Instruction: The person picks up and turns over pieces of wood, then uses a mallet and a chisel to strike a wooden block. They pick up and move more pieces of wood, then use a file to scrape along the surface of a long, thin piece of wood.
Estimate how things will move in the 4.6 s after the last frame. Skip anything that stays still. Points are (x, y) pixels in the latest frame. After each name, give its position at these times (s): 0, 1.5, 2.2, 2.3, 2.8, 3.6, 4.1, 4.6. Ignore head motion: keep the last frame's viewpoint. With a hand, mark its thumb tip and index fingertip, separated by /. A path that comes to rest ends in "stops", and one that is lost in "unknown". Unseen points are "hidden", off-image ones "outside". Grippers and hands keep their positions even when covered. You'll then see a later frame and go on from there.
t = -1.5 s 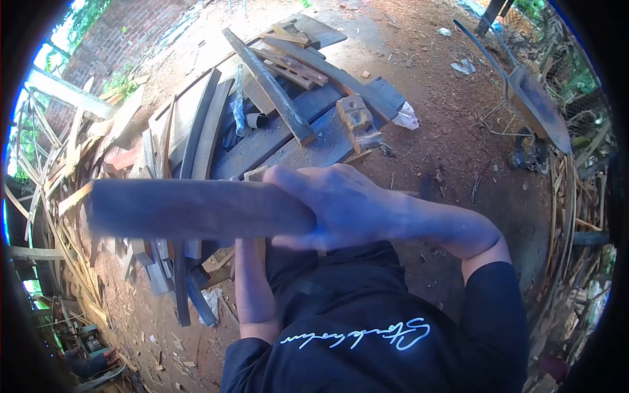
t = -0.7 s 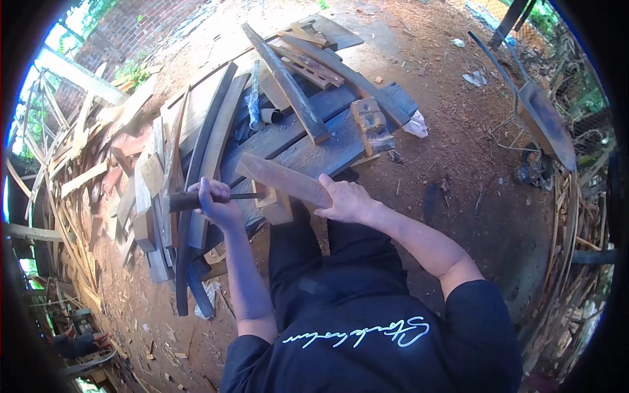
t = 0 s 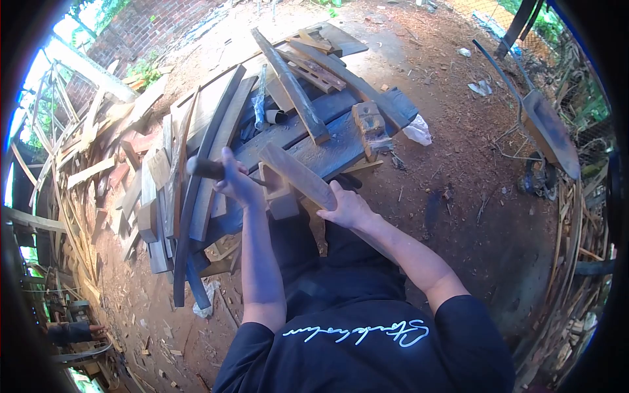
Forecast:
long wooden beam mallet: (322, 195) (275, 132) (275, 163) (271, 152) (370, 157) (421, 184) (350, 201) (367, 177)
wooden-handled chisel: (222, 173) (239, 165) (278, 190) (284, 194) (314, 213) (301, 203) (283, 195) (277, 192)
left hand: (223, 152)/(226, 165) (257, 153)/(238, 142) (270, 169)/(253, 159) (277, 169)/(259, 163) (323, 198)/(313, 200) (309, 196)/(300, 189) (285, 179)/(279, 184) (279, 175)/(273, 180)
right hand: (322, 214)/(335, 192) (287, 177)/(294, 123) (290, 203)/(300, 153) (291, 208)/(300, 154) (361, 210)/(372, 166) (371, 233)/(388, 194) (356, 248)/(370, 207) (365, 230)/(379, 200)

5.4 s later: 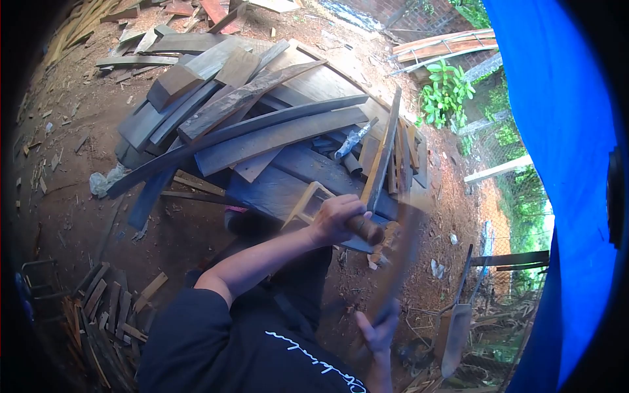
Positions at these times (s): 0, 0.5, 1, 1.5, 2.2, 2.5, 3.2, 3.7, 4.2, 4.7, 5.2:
long wooden beam mallet: (388, 285) (415, 264) (409, 264) (432, 251) (429, 225) (422, 225) (412, 235) (472, 274) (409, 260) (444, 230) (405, 225)
wooden-handled chisel: (354, 222) (362, 188) (361, 195) (366, 177) (359, 158) (359, 157) (356, 187) (364, 236) (370, 205) (362, 160) (365, 157)
left hand: (368, 220)/(359, 217) (374, 192)/(368, 184) (372, 198)/(369, 188) (375, 181)/(370, 172) (372, 164)/(371, 151) (372, 164)/(370, 150) (369, 194)/(365, 185) (374, 233)/(368, 228) (378, 210)/(377, 201) (377, 169)/(376, 151) (376, 165)/(375, 147)
right hand: (370, 318)/(390, 306) (379, 301)/(402, 285) (384, 296)/(403, 283) (402, 282)/(419, 262) (398, 255)/(412, 239) (399, 256)/(415, 240) (387, 273)/(404, 253) (418, 308)/(432, 284) (397, 298)/(414, 278) (413, 262)/(428, 242) (403, 246)/(414, 233)

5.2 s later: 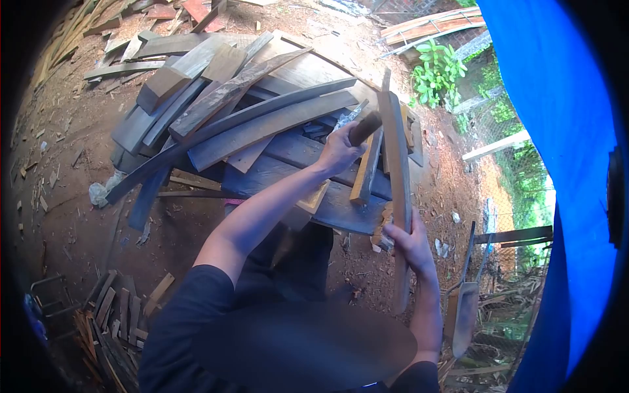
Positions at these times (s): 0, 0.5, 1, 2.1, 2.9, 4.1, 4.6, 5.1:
long wooden beam mallet: (400, 201) (427, 202) (399, 205) (425, 209) (417, 207) (435, 224) (413, 214) (437, 217)
wooden-handled chisel: (355, 138) (352, 136) (348, 150) (359, 148) (356, 145) (365, 158) (362, 151) (361, 153)
left hand: (366, 144)/(364, 127) (363, 143)/(360, 130) (367, 157)/(365, 141) (376, 158)/(374, 141) (372, 154)/(370, 137) (383, 168)/(381, 153) (379, 163)/(376, 149) (377, 162)/(374, 149)
right hand: (399, 223)/(410, 209) (400, 227)/(410, 211) (382, 242)/(395, 222) (403, 240)/(414, 220) (399, 237)/(411, 215) (402, 252)/(412, 233) stops

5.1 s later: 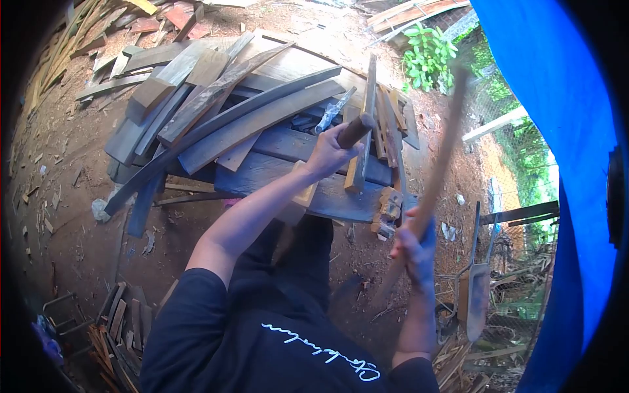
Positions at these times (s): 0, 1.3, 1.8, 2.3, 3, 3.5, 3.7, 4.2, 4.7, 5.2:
long wooden beam mallet: (429, 196) (396, 195) (490, 193) (456, 181) (428, 178) (408, 179) (413, 175) (457, 173) (435, 170) (387, 170)
wooden-handled chisel: (346, 139) (329, 126) (337, 129) (337, 131) (329, 128) (320, 122) (325, 123) (325, 123) (333, 124) (331, 125)
left hand: (364, 146)/(359, 133) (349, 128)/(343, 120) (355, 133)/(349, 123) (356, 133)/(351, 125) (347, 124)/(339, 122) stops
right hand: (396, 233)/(402, 213) (383, 233)/(391, 215) (446, 251)/(448, 212) (422, 239)/(426, 205) (403, 226)/(411, 201) (389, 226)/(399, 204) (394, 223)/(404, 197) (415, 214)/(427, 183) (400, 199)/(411, 183) (385, 196)/(400, 177)

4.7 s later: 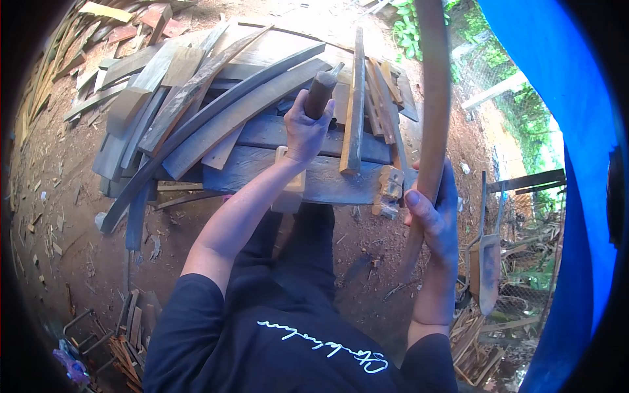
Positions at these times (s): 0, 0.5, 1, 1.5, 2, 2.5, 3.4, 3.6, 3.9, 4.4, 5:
long wooden beam mallet: (433, 152) (378, 154) (394, 152) (408, 144) (368, 162) (409, 154) (375, 176) (383, 175) (407, 173) (400, 156) (392, 165)
wooden-handled chisel: (314, 107) (313, 108) (309, 101) (310, 98) (297, 101) (309, 116) (297, 126) (301, 130) (302, 123) (302, 115) (300, 104)
left hand: (332, 102)/(320, 105) (329, 101)/(321, 100) (325, 97)/(317, 95) (325, 98)/(318, 91) (321, 103)/(311, 101) (332, 115)/(324, 110) (323, 119)/(309, 126) (324, 122)/(317, 117) (327, 120)/(320, 114) (324, 113)/(316, 105) (322, 100)/(315, 96)
right hand: (393, 190)/(407, 167) (377, 186)/(395, 161) (379, 185)/(393, 164) (381, 168)/(394, 146) (359, 184)/(374, 165) (381, 203)/(396, 172) (362, 219)/(377, 190) (368, 225)/(385, 192) (389, 223)/(406, 181) (383, 206)/(398, 159) (376, 189)/(393, 153)

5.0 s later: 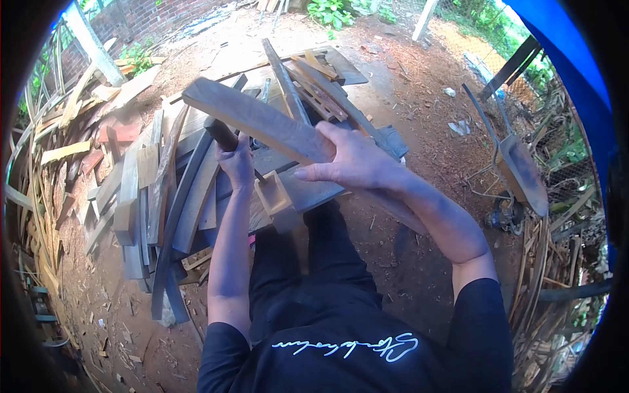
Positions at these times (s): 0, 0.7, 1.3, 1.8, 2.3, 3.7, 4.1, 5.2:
long wooden beam mallet: (310, 149) (305, 152) (302, 143) (308, 153) (307, 129) (305, 134) (312, 167) (424, 244)
wooden-handled chisel: (230, 145) (225, 144) (229, 150) (237, 148) (233, 141) (238, 142) (245, 148) (306, 210)
left hand: (244, 131)/(237, 132) (240, 130)/(231, 135) (242, 133)/(235, 142) (251, 135)/(245, 142) (248, 128)/(241, 137) (254, 133)/(247, 137) (260, 140)/(253, 142) (317, 193)/(304, 198)
right hand: (299, 181)/(313, 136) (289, 173)/(307, 136) (286, 175)/(303, 130) (296, 184)/(309, 141) (293, 167)/(309, 122) (298, 178)/(312, 137) (311, 198)/(325, 159) (373, 270)/(387, 246)

